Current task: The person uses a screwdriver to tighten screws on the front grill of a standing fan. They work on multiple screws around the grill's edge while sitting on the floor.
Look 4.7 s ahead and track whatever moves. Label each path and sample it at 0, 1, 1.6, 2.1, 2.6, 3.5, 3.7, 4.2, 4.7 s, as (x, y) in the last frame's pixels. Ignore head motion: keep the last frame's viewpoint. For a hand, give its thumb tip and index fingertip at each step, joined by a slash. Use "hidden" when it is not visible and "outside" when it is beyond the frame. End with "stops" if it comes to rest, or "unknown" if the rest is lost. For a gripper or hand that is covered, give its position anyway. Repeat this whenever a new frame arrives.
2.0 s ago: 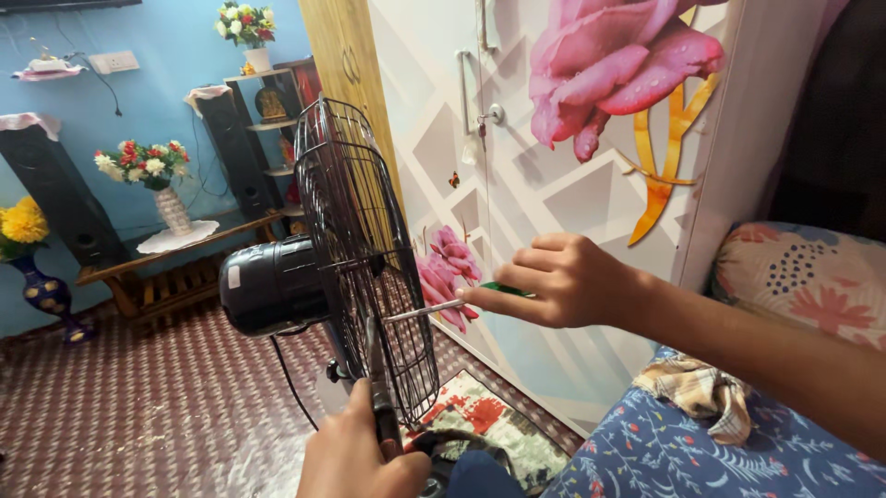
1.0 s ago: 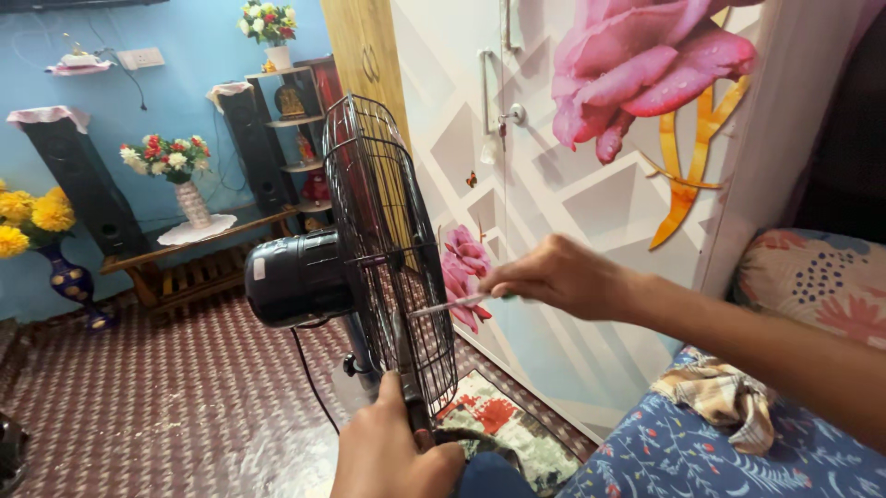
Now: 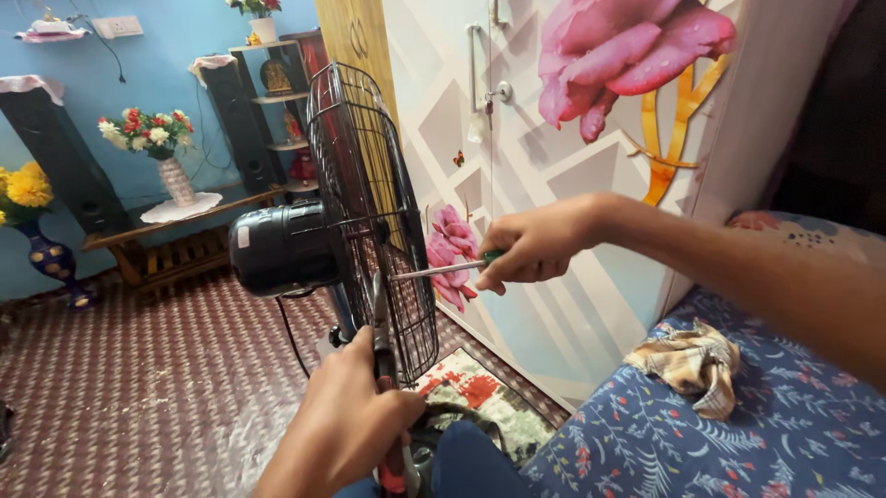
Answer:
green-handled screwdriver: (471, 264) (412, 131) (321, 45) outside outside outside outside outside outside
black-handled pliers: (385, 371) (262, 372) (212, 189) outside outside outside outside outside outside
left hand: (411, 395)/(378, 363) (254, 407)/(257, 358) (206, 147)/(221, 154) outside outside outside outside outside outside
right hand: (485, 290)/(513, 295) (408, 160)/(434, 162) (298, 88)/(304, 84) (285, 65)/(278, 1) outside outside outside (229, 7)/outside outside

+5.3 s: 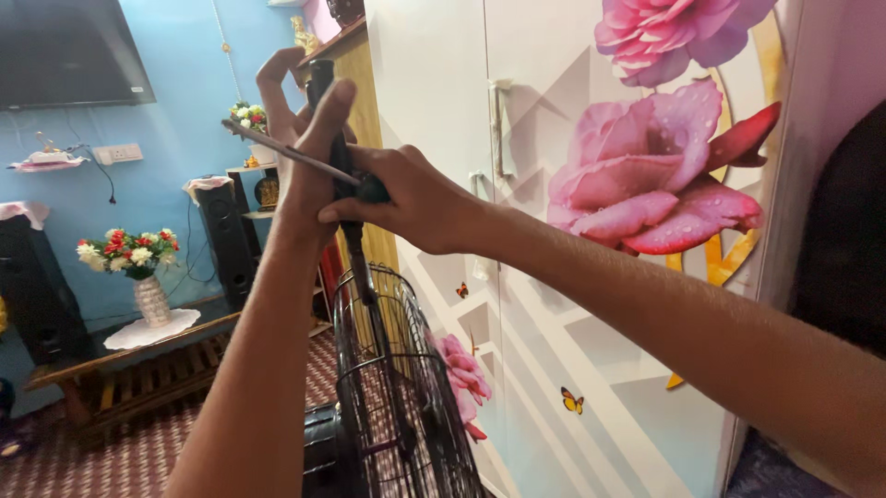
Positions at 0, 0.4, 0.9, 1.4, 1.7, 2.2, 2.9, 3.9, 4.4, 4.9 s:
green-handled screwdriver: (325, 167) (373, 179) (482, 271) (469, 311) (469, 307) (470, 300) (474, 299) (477, 278) (460, 283) (477, 276)
black-handled pliers: (343, 187) (378, 175) (361, 186) (349, 183) (360, 180) (374, 178) (355, 179) (378, 177) (384, 182) (356, 177)
left hand: (344, 91)/(303, 58) (395, 113)/(396, 99) (370, 118)/(364, 120) (356, 111)/(349, 113) (376, 108)/(372, 97) (386, 104)/(382, 87) (365, 97)/(352, 94) (398, 103)/(391, 84) (407, 121)/(407, 89) (366, 101)/(363, 86)
right hand: (325, 219)/(345, 188) (388, 229)/(399, 190) (498, 293)/(487, 291) (489, 332)/(460, 309) (497, 329)/(471, 301) (491, 319)/(471, 299) (494, 314)/(474, 295) (499, 291)/(474, 265) (491, 287)/(483, 287) (499, 277)/(488, 262)

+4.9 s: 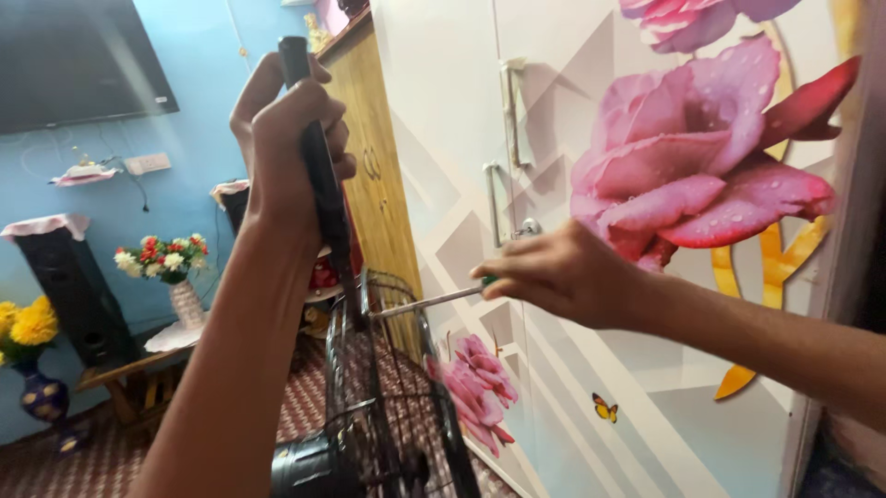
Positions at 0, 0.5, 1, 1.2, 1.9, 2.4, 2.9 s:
green-handled screwdriver: (471, 290) (479, 281) (475, 279) (480, 282) (478, 302) (490, 308) (501, 299)
black-handled pliers: (324, 187) (321, 186) (333, 188) (327, 191) (326, 193) (352, 200) (349, 199)
left hand: (327, 100)/(326, 82) (311, 94)/(304, 93) (321, 102)/(318, 96) (314, 102)/(305, 100) (314, 102)/(308, 104) (352, 112)/(348, 97) (337, 108)/(332, 101)
right hand: (496, 292)/(484, 274) (497, 292)/(491, 265) (497, 291)/(476, 268) (494, 299)/(476, 273) (513, 314)/(484, 293) (509, 314)/(478, 319) (522, 316)/(491, 291)

